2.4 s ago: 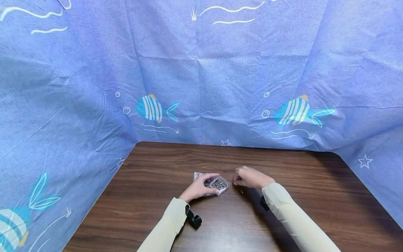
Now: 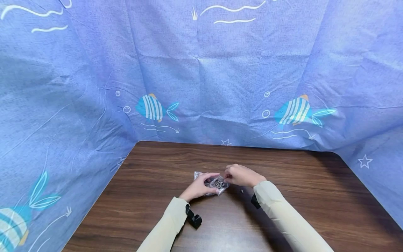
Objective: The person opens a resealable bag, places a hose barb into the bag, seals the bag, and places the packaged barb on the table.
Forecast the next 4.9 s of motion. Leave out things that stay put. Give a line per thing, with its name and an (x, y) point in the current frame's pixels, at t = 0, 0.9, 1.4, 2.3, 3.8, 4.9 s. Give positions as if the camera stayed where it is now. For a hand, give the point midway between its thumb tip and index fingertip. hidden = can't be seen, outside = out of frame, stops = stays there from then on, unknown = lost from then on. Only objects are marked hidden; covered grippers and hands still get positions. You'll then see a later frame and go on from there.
small metal hose barb: (242, 191) (242, 191) (241, 191) (241, 191) (235, 184) (225, 180)
right hand: (226, 183) (237, 189) (241, 193) (244, 194) (237, 185) (228, 184)

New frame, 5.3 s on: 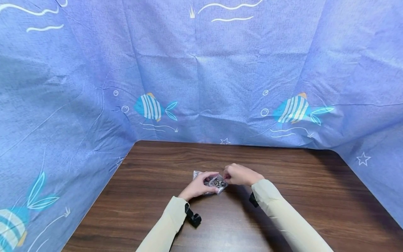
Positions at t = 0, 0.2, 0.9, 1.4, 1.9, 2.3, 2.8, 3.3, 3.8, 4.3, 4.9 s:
clear resealable bag of small metal parts: (212, 183) (212, 183) (213, 184) (213, 184) (213, 187) (211, 190) (218, 188) (224, 180) (227, 174) stops
left hand: (219, 183) (219, 183) (216, 175) (217, 175) (220, 179) (217, 176) (216, 171) (216, 164) (218, 161) stops
right hand: (226, 182) (226, 182) (225, 184) (225, 194) (221, 197) (224, 192) (233, 180) (239, 169) (241, 162) stops

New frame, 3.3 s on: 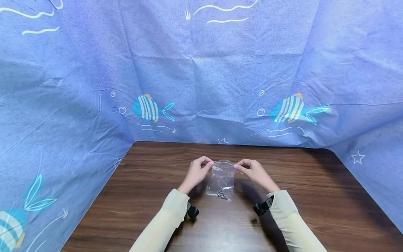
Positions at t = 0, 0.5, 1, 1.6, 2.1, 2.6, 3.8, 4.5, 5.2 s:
clear resealable bag of small metal parts: (221, 180) (224, 174) (225, 173) (225, 173) (225, 174) (225, 174) (225, 176) (226, 175) (228, 186)
left hand: (213, 164) (215, 161) (215, 162) (217, 162) (219, 163) (221, 164) (223, 166) (221, 165) (221, 170)

